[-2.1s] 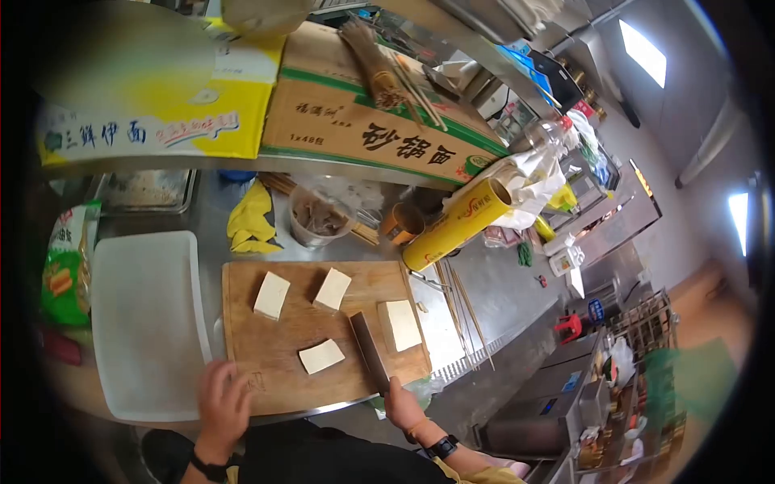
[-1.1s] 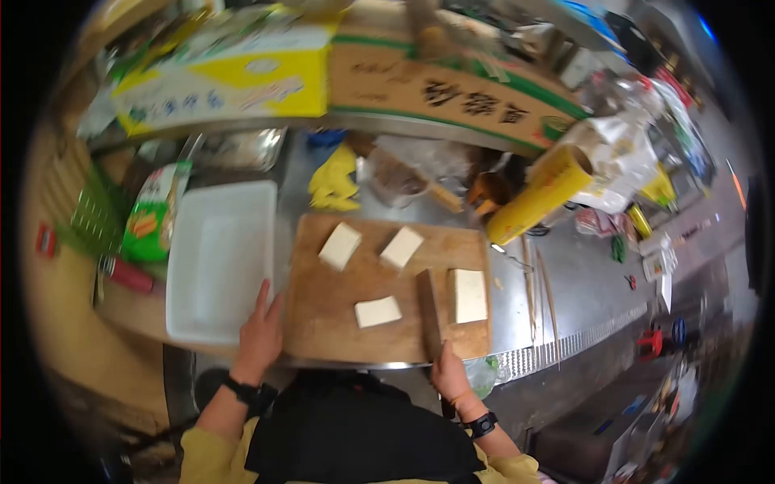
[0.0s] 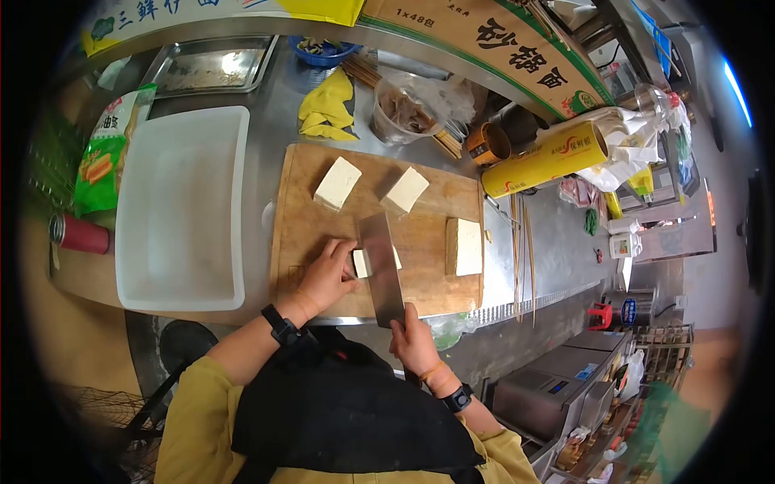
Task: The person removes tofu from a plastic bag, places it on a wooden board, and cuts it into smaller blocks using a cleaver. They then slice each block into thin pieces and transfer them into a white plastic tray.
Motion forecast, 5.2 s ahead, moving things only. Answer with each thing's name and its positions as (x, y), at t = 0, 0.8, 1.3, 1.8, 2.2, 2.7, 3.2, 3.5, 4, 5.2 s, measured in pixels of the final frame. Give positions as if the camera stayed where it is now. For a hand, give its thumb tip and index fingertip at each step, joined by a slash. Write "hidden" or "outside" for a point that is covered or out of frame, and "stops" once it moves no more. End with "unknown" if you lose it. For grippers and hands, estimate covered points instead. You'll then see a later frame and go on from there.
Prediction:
steel cleaver: (383, 269) (392, 263) (390, 266) (383, 265) (401, 263) (398, 266) (403, 264) (413, 266) (400, 268) (391, 297)
small tofu block: (373, 261) (371, 262) (370, 262) (378, 259) (379, 260) (377, 260) (380, 259) (390, 257) (386, 258) (378, 256)
left hand: (356, 285)/(355, 246) (363, 278)/(360, 248) (366, 279)/(364, 246) (368, 278)/(365, 249) (373, 279)/(372, 244) (377, 276)/(375, 247) (378, 276)/(376, 246) (388, 275)/(388, 240) (388, 271)/(387, 243) (373, 268)/(358, 242)
right hand: (392, 321)/(398, 310) (399, 319)/(408, 311) (400, 324)/(407, 312) (392, 318)/(400, 307) (410, 321)/(419, 310) (410, 320)/(417, 309) (414, 320)/(422, 309) (424, 322)/(431, 310) (419, 321)/(422, 306) (405, 325)/(397, 312)

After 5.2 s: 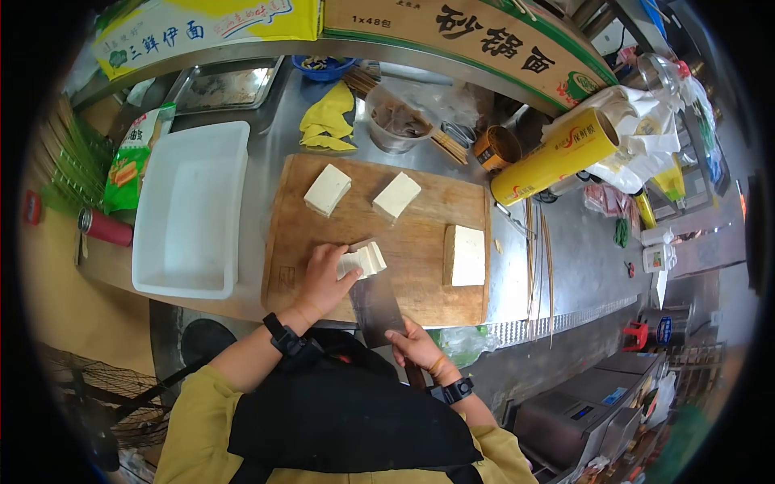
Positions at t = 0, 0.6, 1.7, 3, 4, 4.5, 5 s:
steel cleaver: (377, 302) (299, 241) (382, 221) (416, 277) (405, 263) (361, 259) (353, 258)
small tofu block: (363, 260) (257, 230) (224, 161) stops
small tofu block: (327, 190) (327, 190) (327, 190) (336, 183) (364, 256) (348, 258) (360, 253)
left hand: (356, 272)/(344, 246) (232, 194)/(259, 188) (221, 167)/(218, 153) (336, 204)/(326, 164) (338, 252)/(337, 237) (341, 256)/(341, 247) (344, 260)/(336, 241)
right hand: (387, 333)/(383, 319) (350, 295)/(345, 276) (396, 287)/(400, 277) (433, 323)/(439, 316) (406, 325)/(412, 319) (366, 320)/(374, 315) (357, 312)/(367, 300)

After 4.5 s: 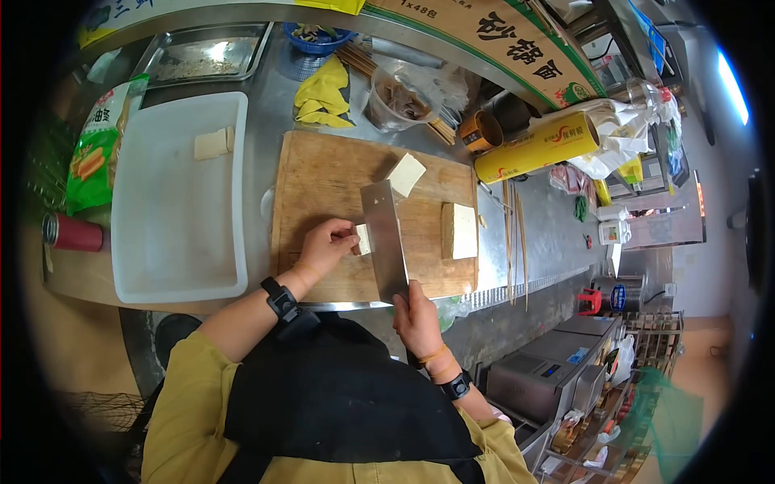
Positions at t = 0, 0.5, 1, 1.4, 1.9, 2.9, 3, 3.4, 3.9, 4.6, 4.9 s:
steel cleaver: (385, 241) (368, 239) (363, 198) (441, 216) (402, 239) (373, 228) (360, 215) (363, 188) (441, 233) (408, 243) (399, 245)
small tofu block: (363, 240) (380, 234) stops
thin tofu slice: hidden hidden (316, 176) (221, 135) (203, 146) stops
thin tofu slice: hidden hidden hidden hidden hidden (360, 219) (348, 208) (215, 138) (189, 146) stops
left hand: (356, 238)/(352, 229) (359, 242)/(346, 223) (321, 185)/(310, 171) (230, 134)/(207, 133) (355, 221)/(353, 206) (365, 228)/(349, 215) (356, 217)/(345, 203) (225, 148)/(215, 141) (192, 141)/(173, 138) (377, 231)/(373, 219) (374, 235)/(371, 221)
right hand: (395, 300)/(403, 294) (378, 292)/(386, 279) (383, 271)/(391, 257) (441, 280)/(447, 272) (409, 293)/(419, 285) (386, 284)/(393, 269) (381, 277)/(388, 256) (386, 259)/(393, 247) (438, 290)/(445, 282) (416, 297)/(424, 289) (407, 297)/(416, 285)

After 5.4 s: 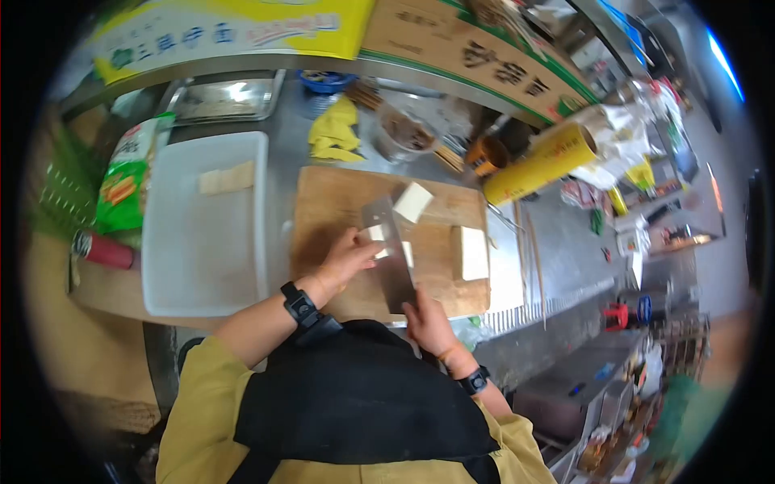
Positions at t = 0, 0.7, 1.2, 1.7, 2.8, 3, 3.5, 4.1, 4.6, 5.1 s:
steel cleaver: (390, 254) (418, 249) (428, 261) (428, 266) (428, 269) (426, 270) stops
thin tofu slice: (375, 240) (190, 179) stops
left hand: (382, 242)/(374, 237) (194, 179)/(178, 178) (344, 224)/(348, 212) (399, 255)/(396, 243) stops
right hand: (404, 306)/(411, 298) (427, 303)/(432, 297) (434, 312)/(443, 307) (437, 315)/(444, 312) (437, 321)/(444, 312) (435, 322)/(442, 311) (430, 327)/(435, 320) (429, 328)/(434, 320) (422, 334)/(432, 321) (427, 334)/(434, 321)

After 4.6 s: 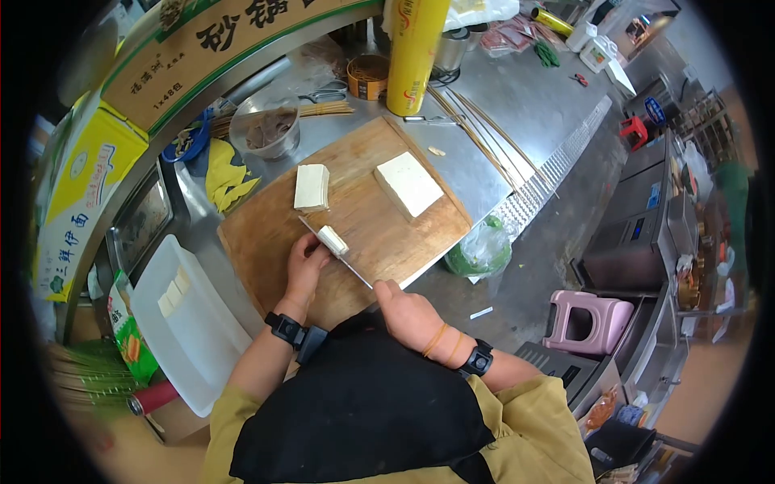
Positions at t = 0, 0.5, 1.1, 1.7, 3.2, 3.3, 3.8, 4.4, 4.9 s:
steel cleaver: (339, 255) (340, 253) (338, 249) (340, 250) (341, 248) (343, 247) (355, 251) (385, 235) (348, 244)
small tofu block: (332, 241) (333, 241) (331, 242) (332, 242) (331, 243) (331, 243) (330, 243) (329, 256) (171, 285)
left hand: (326, 243)/(323, 234) (326, 245)/(323, 233) (327, 243)/(324, 233) (327, 243)/(323, 233) (329, 243)/(324, 234) (330, 242)/(324, 236) (333, 244)/(323, 237) (330, 251)/(339, 244) (185, 281)/(177, 272)
right hand: (386, 311)/(384, 295) (390, 309)/(386, 293) (384, 301)/(384, 291) (386, 303)/(384, 293) (389, 298)/(386, 288) (390, 299)/(387, 289) (392, 285)/(393, 274) (423, 277)/(423, 261) (395, 283)/(388, 269)

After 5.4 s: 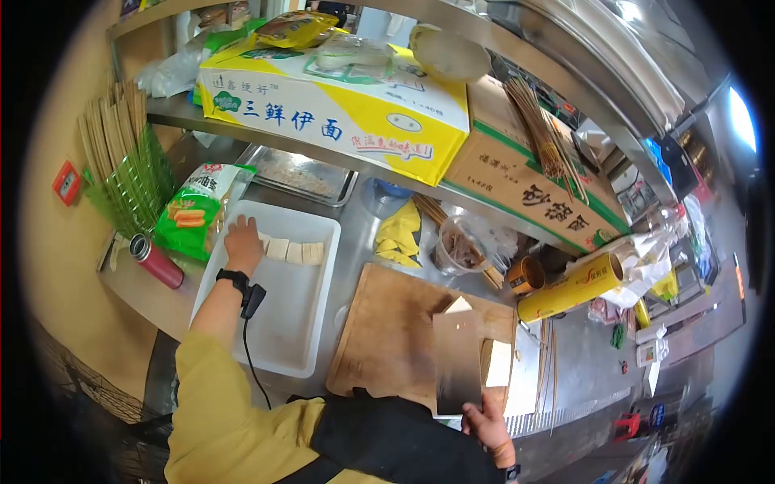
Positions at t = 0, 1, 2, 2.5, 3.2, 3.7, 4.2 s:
steel cleaver: (457, 362) (478, 373) (472, 364) stops
small tofu block: (260, 240) (436, 342) (391, 336) (277, 247) (284, 251) stops
narrow tofu strip: hidden hidden (402, 347) (402, 347) (402, 347) (408, 348) (377, 316)
left hand: (261, 239)/(253, 220) (437, 333)/(443, 329) (394, 343)/(393, 333) (288, 251)/(284, 248) (366, 306)/(366, 299) (407, 352)/(407, 345) (377, 314)/(379, 305)
right hand: (465, 406)/(466, 392) (480, 410)/(478, 395) (465, 394)/(469, 386) stops

